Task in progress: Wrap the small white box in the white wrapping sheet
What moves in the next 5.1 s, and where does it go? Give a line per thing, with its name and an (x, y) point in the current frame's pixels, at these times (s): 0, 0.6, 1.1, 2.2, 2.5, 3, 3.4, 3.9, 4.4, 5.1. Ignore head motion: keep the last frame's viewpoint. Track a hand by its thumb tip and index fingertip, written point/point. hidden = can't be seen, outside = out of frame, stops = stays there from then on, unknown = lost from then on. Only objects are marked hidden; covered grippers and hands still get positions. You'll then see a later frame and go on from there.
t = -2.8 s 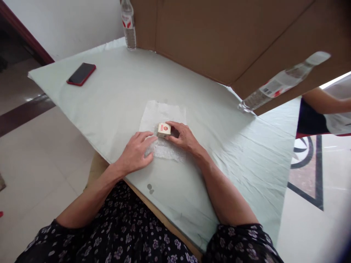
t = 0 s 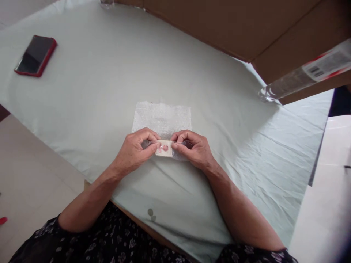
small white box with red logo: (165, 148) (163, 149) (156, 149) hidden hidden hidden hidden (166, 150) (169, 151) hidden
white bubble wrap sheet: (163, 128) (162, 131) (161, 129) (161, 127) (162, 126) (167, 127) (172, 127) (173, 133) (173, 131) (168, 124)
left hand: (160, 143)/(157, 148) (158, 143)/(157, 148) (145, 150)/(146, 130) (141, 144)/(133, 130) (144, 144)/(141, 139) (149, 144)/(143, 142) (157, 147)/(158, 145) (160, 150)/(163, 147) (161, 149)/(164, 147) (164, 148)/(165, 146)
right hand: (171, 144)/(179, 147) (180, 140)/(178, 140) (163, 155)/(156, 151) (158, 150)/(152, 146) (158, 150)/(152, 147) (160, 150)/(152, 146) (161, 157)/(157, 152) (193, 146)/(192, 145) (179, 146)/(191, 129) (168, 146)/(172, 121)

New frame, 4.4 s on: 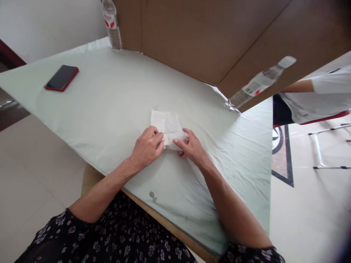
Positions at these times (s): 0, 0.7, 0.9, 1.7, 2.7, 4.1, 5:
small white box with red logo: (166, 140) hidden hidden (162, 139) (162, 137) (161, 146) (159, 141)
white bubble wrap sheet: (167, 131) (162, 124) (162, 124) (163, 130) (163, 128) (161, 145) (160, 134)
left hand: (160, 139)/(162, 139) (162, 140)/(163, 139) (161, 144)/(164, 140) (162, 141)/(163, 131) (162, 141)/(167, 138) (154, 147)/(158, 139) (159, 133)/(157, 132)
right hand: (173, 138)/(181, 129) (165, 136)/(167, 119) (163, 140)/(162, 123) (173, 135)/(171, 123) (163, 123)/(167, 123) (165, 151)/(159, 144) (162, 137)/(163, 121)

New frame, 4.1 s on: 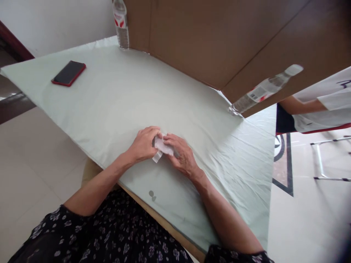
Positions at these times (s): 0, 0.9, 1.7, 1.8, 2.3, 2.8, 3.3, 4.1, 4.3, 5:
small white box with red logo: (163, 146) (161, 141) (162, 142) (162, 141) (161, 142) (161, 143) (161, 144) (159, 138) (160, 138) (162, 134)
white bubble wrap sheet: (163, 145) (163, 135) (162, 135) (162, 135) (163, 136) (162, 137) (162, 139) (159, 138) (159, 138) (161, 134)
left hand: (156, 147)/(161, 139) (162, 133)/(160, 132) (163, 141)/(161, 119) (162, 140)/(160, 119) (160, 139)/(159, 120) (161, 139)/(161, 123) (162, 140)/(163, 124) (160, 133)/(163, 135) (161, 133)/(163, 134) (157, 128)/(159, 120)
right hand: (167, 151)/(162, 143) (165, 137)/(166, 122) (163, 137)/(159, 131) (166, 136)/(163, 126) (164, 138)/(167, 122) (166, 128)/(166, 124) (168, 127)/(171, 116) (164, 138)/(160, 130) (167, 139)/(164, 130) (161, 141)/(167, 120)

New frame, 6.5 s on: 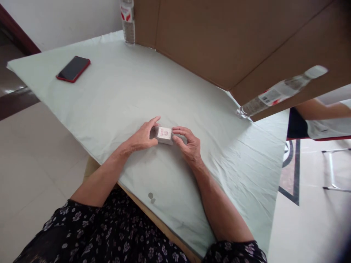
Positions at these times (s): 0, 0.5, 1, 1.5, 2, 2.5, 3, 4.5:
small white box with red logo: (165, 134) (164, 134) (165, 136) (165, 144) (156, 154) (157, 153) (159, 146) (163, 133)
white bubble wrap sheet: (164, 134) (162, 134) (165, 135) (167, 137) (165, 142) (161, 142) (163, 132) (163, 122)
left hand: (156, 141)/(159, 118) (157, 140)/(162, 118) (157, 141)/(164, 118) (162, 140)/(164, 124) (163, 138)/(165, 133) (156, 134)/(162, 128) (155, 128)/(158, 121) (141, 119)/(140, 114)
right hand: (173, 136)/(171, 133) (166, 134)/(162, 133) (170, 123)/(166, 124) (180, 110)/(177, 112) (188, 108)/(184, 110) (159, 134)/(170, 139) (175, 124)/(178, 130) (181, 123)/(181, 119)

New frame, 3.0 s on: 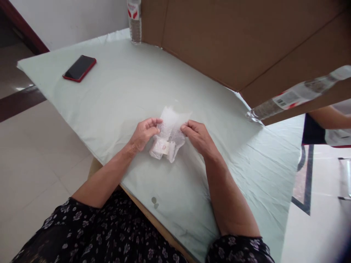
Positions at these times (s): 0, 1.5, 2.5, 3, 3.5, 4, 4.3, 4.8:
small white box with red logo: (163, 148) (167, 135) (167, 135) (209, 140) (218, 145) stops
white bubble wrap sheet: (168, 135) (169, 124) (166, 137) stops
left hand: (160, 131)/(163, 123) (146, 121)/(145, 115) (159, 152)/(162, 127) (159, 155)/(160, 129) (159, 152)/(160, 130) (157, 141)/(156, 124) (156, 149)/(158, 132) (154, 155)/(156, 134)
right hand: (181, 127)/(184, 134) (187, 126)/(187, 121) (172, 146)/(173, 132) (206, 144)/(215, 132) (171, 146)/(170, 132) (166, 146)/(171, 132) (166, 145)/(171, 132) (189, 138)/(190, 128)

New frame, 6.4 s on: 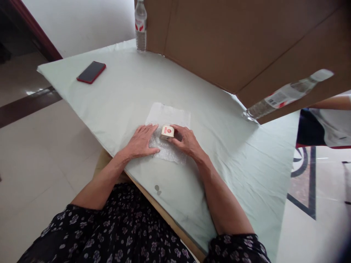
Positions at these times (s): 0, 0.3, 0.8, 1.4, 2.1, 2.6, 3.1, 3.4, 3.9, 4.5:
white bubble wrap sheet: (167, 133) (167, 133) (167, 133) (168, 124) stops
left hand: (158, 149)/(158, 126) (158, 149)/(159, 126) (146, 154)/(155, 147) (157, 134)/(159, 133) (169, 129)/(165, 132) (168, 130)/(165, 133) (168, 131)/(165, 132) (163, 130)/(163, 129) (150, 127)/(144, 121) (158, 130)/(153, 132)
right hand: (169, 138)/(168, 127) (169, 139)/(168, 126) (168, 139)/(169, 125) (171, 140)/(172, 130) (175, 132)/(176, 135) (175, 132)/(176, 134) (184, 128)/(181, 127) (168, 138)/(164, 137) (166, 140)/(161, 133) (166, 137)/(161, 133)

